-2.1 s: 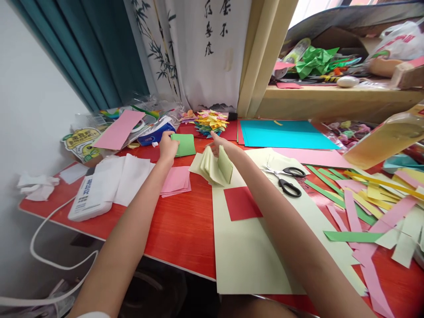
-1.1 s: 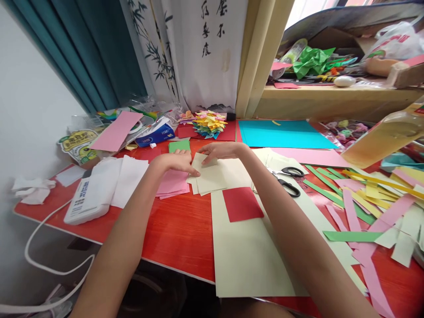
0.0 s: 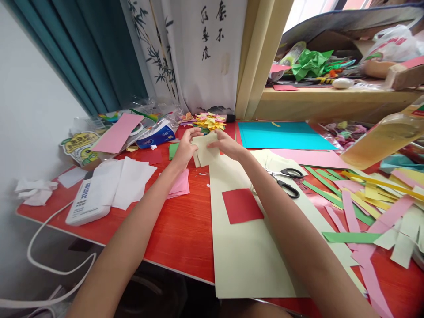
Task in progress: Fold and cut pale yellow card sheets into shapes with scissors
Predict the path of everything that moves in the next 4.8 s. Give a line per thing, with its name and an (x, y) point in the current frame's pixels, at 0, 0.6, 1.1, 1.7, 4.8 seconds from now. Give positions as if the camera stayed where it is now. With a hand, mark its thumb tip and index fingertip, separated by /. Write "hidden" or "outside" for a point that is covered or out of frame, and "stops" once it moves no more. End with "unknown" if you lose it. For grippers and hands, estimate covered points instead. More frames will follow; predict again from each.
left hand: (197, 149)/(200, 130) (201, 152)/(200, 133) (197, 148)/(198, 138) (195, 155)/(187, 144) (247, 206)/(242, 191)
right hand: (207, 145)/(208, 136) (210, 126)/(204, 136) unknown

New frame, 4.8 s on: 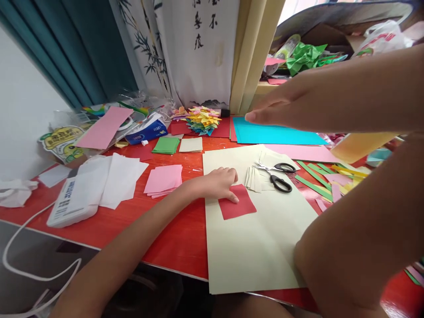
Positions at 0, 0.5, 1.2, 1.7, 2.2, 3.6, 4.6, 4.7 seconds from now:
red paper square: (237, 202) (225, 174) (176, 126) (181, 124) stops
black-handled scissors: (275, 174) (271, 173) (275, 181) (263, 200) (247, 215) (255, 226) stops
bunch of pale green paper scraps: (263, 174) (263, 174) (263, 174) (263, 174) (263, 174) (270, 170) (276, 169) (277, 169)
left hand: (240, 202)/(236, 187) (226, 159)/(225, 163) (172, 129)/(169, 120) (184, 124)/(180, 116) (258, 184)/(245, 172) (265, 188)/(255, 188) (283, 168)/(277, 150) (284, 169)/(282, 150)

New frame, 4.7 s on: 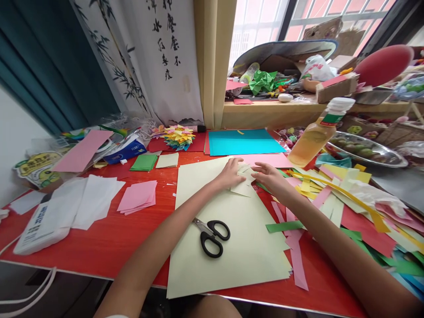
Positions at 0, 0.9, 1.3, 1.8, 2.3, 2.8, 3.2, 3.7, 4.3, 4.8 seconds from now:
black-handled scissors: (209, 233) (209, 233) (209, 233) (209, 233) (209, 233) (183, 241) (134, 244) (141, 240) stops
bunch of pale green paper scraps: (244, 178) (241, 183) (241, 182) (278, 185) (358, 200) (359, 204) stops
large pale green card sheets: (225, 216) (225, 216) (225, 216) (225, 216) (225, 216) (225, 216) (225, 216) (218, 215) (214, 203) (215, 202)
left hand: (246, 178)/(244, 161) (239, 164)/(242, 163) (241, 178)/(243, 172) (228, 138)/(229, 143) (225, 198)/(229, 180) (196, 260)/(201, 223) (168, 268)/(175, 235) (175, 282)/(184, 266) (207, 274)/(210, 255) (200, 261)/(213, 250)
right hand: (251, 173)/(252, 163) (249, 181)/(244, 173) (248, 181)/(243, 174) (288, 183)/(286, 174) (399, 197)/(395, 187) (275, 273)/(262, 236) (308, 260)/(295, 233) (305, 270)/(293, 247) (307, 257)/(293, 234) (303, 244)/(290, 226)

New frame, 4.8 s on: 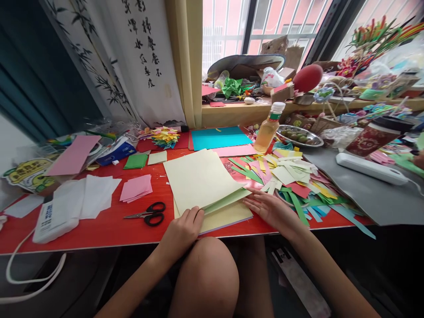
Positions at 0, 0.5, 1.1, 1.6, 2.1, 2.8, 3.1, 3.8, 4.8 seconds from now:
large pale green card sheets: (201, 182) (192, 176) (198, 182) (196, 180) (193, 180) (192, 180) (192, 180) (192, 180) (237, 157)
left hand: (193, 219)/(201, 212) (179, 197)/(176, 186) (200, 220)/(202, 219) (236, 198)/(239, 175) (235, 197)/(238, 179) (236, 197)/(237, 179) (233, 195)/(236, 179) (224, 184)/(225, 172) (174, 150)/(168, 135)
right hand: (255, 195)/(249, 187) (262, 184)/(257, 178) (232, 196)/(222, 194) (240, 187)/(235, 174) (234, 192)/(230, 179) (237, 190)/(233, 176) (240, 187)/(234, 177) (232, 194)/(229, 187) (280, 155)/(278, 146)

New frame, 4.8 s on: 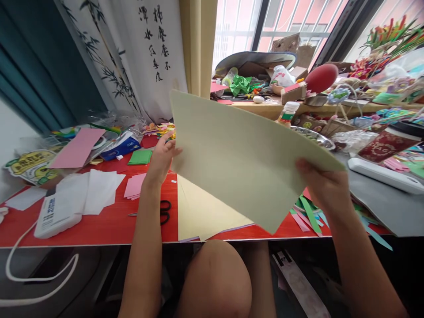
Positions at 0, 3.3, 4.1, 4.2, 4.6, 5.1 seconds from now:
large pale green card sheets: (248, 157) (254, 134) (228, 142) (231, 142) (235, 143) (235, 143)
stack of pale yellow card sheets: (205, 212) (205, 212) (205, 212) (205, 212) (211, 208) (210, 196)
teal-topped stack of card sheets: hidden (232, 120) (226, 130) stops
left hand: (184, 147)/(178, 131) (206, 131)/(208, 131) (212, 145)/(210, 143) (209, 157)/(201, 155) (206, 153)/(199, 157) (197, 148)/(201, 146)
right hand: (301, 158)/(298, 148) (257, 161)/(256, 154) (231, 137)/(229, 137) (236, 142)/(233, 143) (235, 169)/(233, 164) unknown

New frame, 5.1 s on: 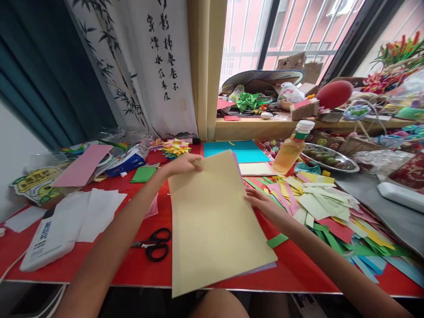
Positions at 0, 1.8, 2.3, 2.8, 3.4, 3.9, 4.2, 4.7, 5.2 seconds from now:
stack of pale yellow card sheets: (215, 218) (250, 213) (243, 230) (228, 216) (221, 222) (223, 224) (219, 224) (217, 224) (214, 224)
left hand: (203, 169)/(206, 165) (187, 191)/(191, 184) (185, 200)/(190, 197) (177, 173)/(181, 178) (187, 184)/(185, 172) (198, 275)/(209, 240) (190, 292)/(204, 252) (187, 264)/(197, 265) (191, 230)/(187, 237)

